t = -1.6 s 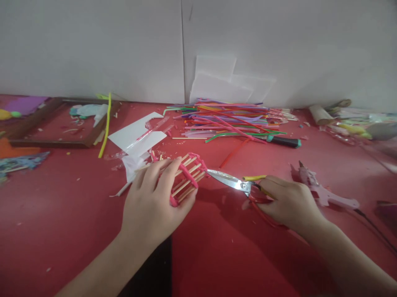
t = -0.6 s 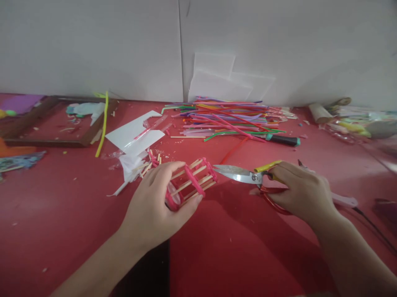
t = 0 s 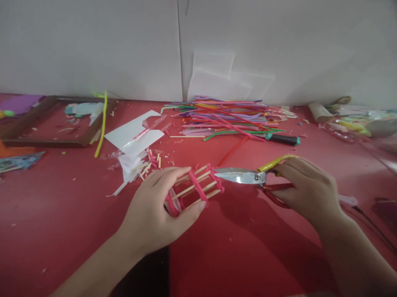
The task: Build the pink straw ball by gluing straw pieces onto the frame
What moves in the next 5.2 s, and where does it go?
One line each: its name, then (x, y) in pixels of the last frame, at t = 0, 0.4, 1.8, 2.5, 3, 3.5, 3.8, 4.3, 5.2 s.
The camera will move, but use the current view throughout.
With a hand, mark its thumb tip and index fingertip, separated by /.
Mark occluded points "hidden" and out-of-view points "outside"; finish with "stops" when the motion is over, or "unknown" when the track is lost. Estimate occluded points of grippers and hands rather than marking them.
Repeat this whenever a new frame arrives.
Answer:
pink straw and wooden stick ball frame: (194, 189) (195, 192) (191, 183) (195, 179) (193, 189) (192, 187) stops
scissors with red and yellow handles: (259, 177) (260, 178) (259, 177) (274, 179) (260, 186) (254, 196) (255, 197) (253, 199) (255, 197)
left hand: (196, 200)/(189, 173) (197, 202)/(192, 174) (194, 194)/(186, 167) (189, 197)/(179, 162) (196, 200)/(186, 164) (187, 196)/(186, 165) (184, 196)/(183, 165) (184, 195)/(187, 165) (187, 195)/(188, 162)
right hand: (266, 177)/(269, 173) (271, 175)/(270, 173) (257, 181)/(271, 187) (259, 183)/(275, 185) (247, 193)/(271, 200) (241, 214)/(267, 207) (242, 213)/(268, 207) (245, 214)/(267, 208) (246, 200)/(267, 210)

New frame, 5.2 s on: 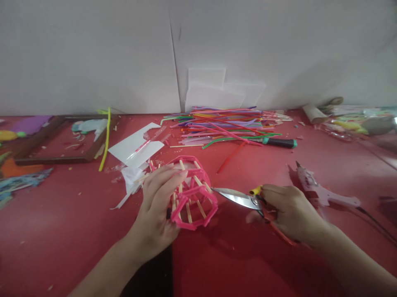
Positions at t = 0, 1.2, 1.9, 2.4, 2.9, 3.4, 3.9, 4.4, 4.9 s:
pink straw and wooden stick ball frame: (193, 194) (190, 188) (210, 210) (216, 217) (220, 222) (220, 222) (220, 222) (219, 223) (209, 208)
scissors with red and yellow handles: (256, 203) (252, 190) (253, 178) (260, 166) (261, 162) (259, 162) (213, 147) (180, 137) (183, 132)
left hand: (188, 204)/(187, 173) (189, 196)/(180, 168) (215, 239)/(207, 188) (219, 260)/(206, 191) (203, 195)/(216, 184) (183, 183)/(175, 158) (205, 285)/(193, 172) (221, 280)/(208, 177) (218, 238)/(204, 178)
right hand: (247, 206)/(269, 215) (246, 195)/(264, 201) (246, 185)/(264, 194) (252, 178)/(266, 186) (256, 178)/(261, 182) (254, 177)/(259, 181) (215, 164)/(219, 157) (189, 151)/(188, 144) (219, 130)/(221, 125)

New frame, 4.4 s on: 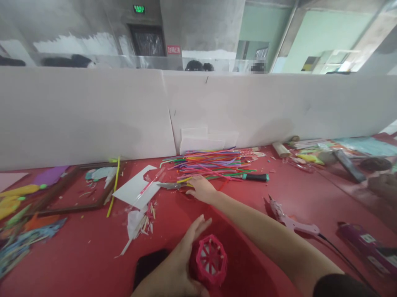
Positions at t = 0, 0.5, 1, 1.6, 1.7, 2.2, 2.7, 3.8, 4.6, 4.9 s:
pink straw and wooden stick ball frame: (210, 260) (201, 246) (196, 235) (196, 234) (196, 234) (195, 233) (194, 232) (195, 224) (192, 227) (180, 217)
long pink straw: hidden hidden (214, 176) (216, 208) (216, 207) (216, 206) (217, 207) (217, 207) (214, 206) (217, 201)
left hand: outside/(201, 216) (208, 274)/(198, 218) (202, 252)/(186, 210) (202, 252)/(188, 212) (203, 251)/(189, 214) (201, 250)/(182, 214) (196, 243)/(181, 212) (192, 236)/(180, 212) (196, 238)/(179, 212) (185, 225)/(166, 210)
right hand: (185, 191)/(185, 183) (210, 170)/(211, 165) (216, 179)/(214, 180) (223, 211)/(220, 214) (223, 212)/(221, 214) (223, 212)/(221, 215) (223, 212)/(221, 216) (223, 212)/(221, 216) (220, 212)/(218, 212) (218, 209)/(219, 211)

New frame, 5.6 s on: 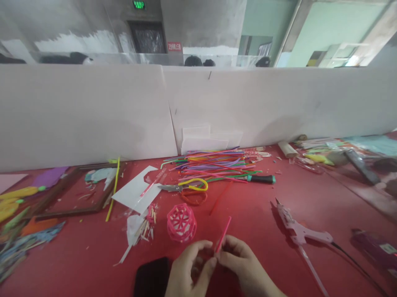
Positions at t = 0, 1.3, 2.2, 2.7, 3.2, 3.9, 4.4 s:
pink straw and wooden stick ball frame: (182, 223) (182, 223) (182, 223) (181, 215) (193, 216) stops
scissors with red and yellow handles: (181, 188) (229, 204) (250, 266) (241, 259) (234, 258) (227, 253) (228, 254)
long pink straw: (221, 240) (200, 232) (210, 242) (190, 252) (175, 263) (173, 263) (173, 267)
left hand: (217, 258)/(215, 250) (197, 242)/(198, 235) (208, 252)/(209, 245) (182, 234)/(167, 203) unknown
right hand: (213, 257)/(213, 253) (229, 216)/(244, 222) outside outside (238, 288)/outside (230, 267)/(255, 291) (233, 273)/(261, 293)

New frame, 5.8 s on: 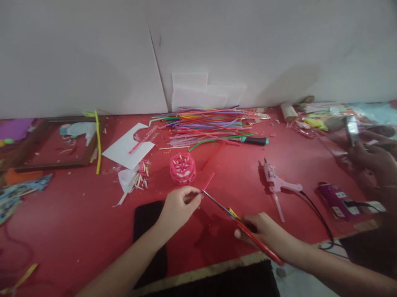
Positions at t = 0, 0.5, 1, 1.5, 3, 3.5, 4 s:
scissors with red and yellow handles: (234, 218) (236, 218) (234, 217) (231, 212) hidden (222, 199) (219, 196)
long pink straw: (204, 189) (205, 192) (202, 191) (193, 197) (199, 173) stops
left hand: (200, 196)/(202, 197) (203, 198)/(201, 202) (202, 197)/(199, 200) (199, 194)/(196, 199) (190, 177)/(194, 176) stops

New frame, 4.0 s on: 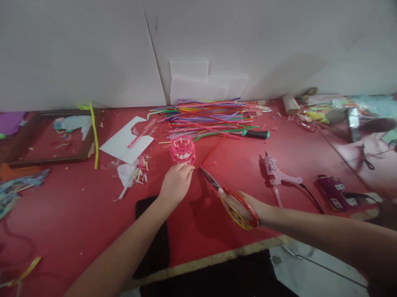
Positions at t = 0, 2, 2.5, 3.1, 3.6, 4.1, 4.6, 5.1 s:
scissors with red and yellow handles: (220, 190) hidden (238, 169) stops
short pink straw pieces: hidden (214, 165) (205, 177) (202, 182) stops
left hand: (190, 171)/(194, 169) (206, 181)/(217, 176) (201, 193)/(208, 179) (203, 193)/(202, 175) (203, 191)/(204, 174) (200, 190)/(203, 174) stops

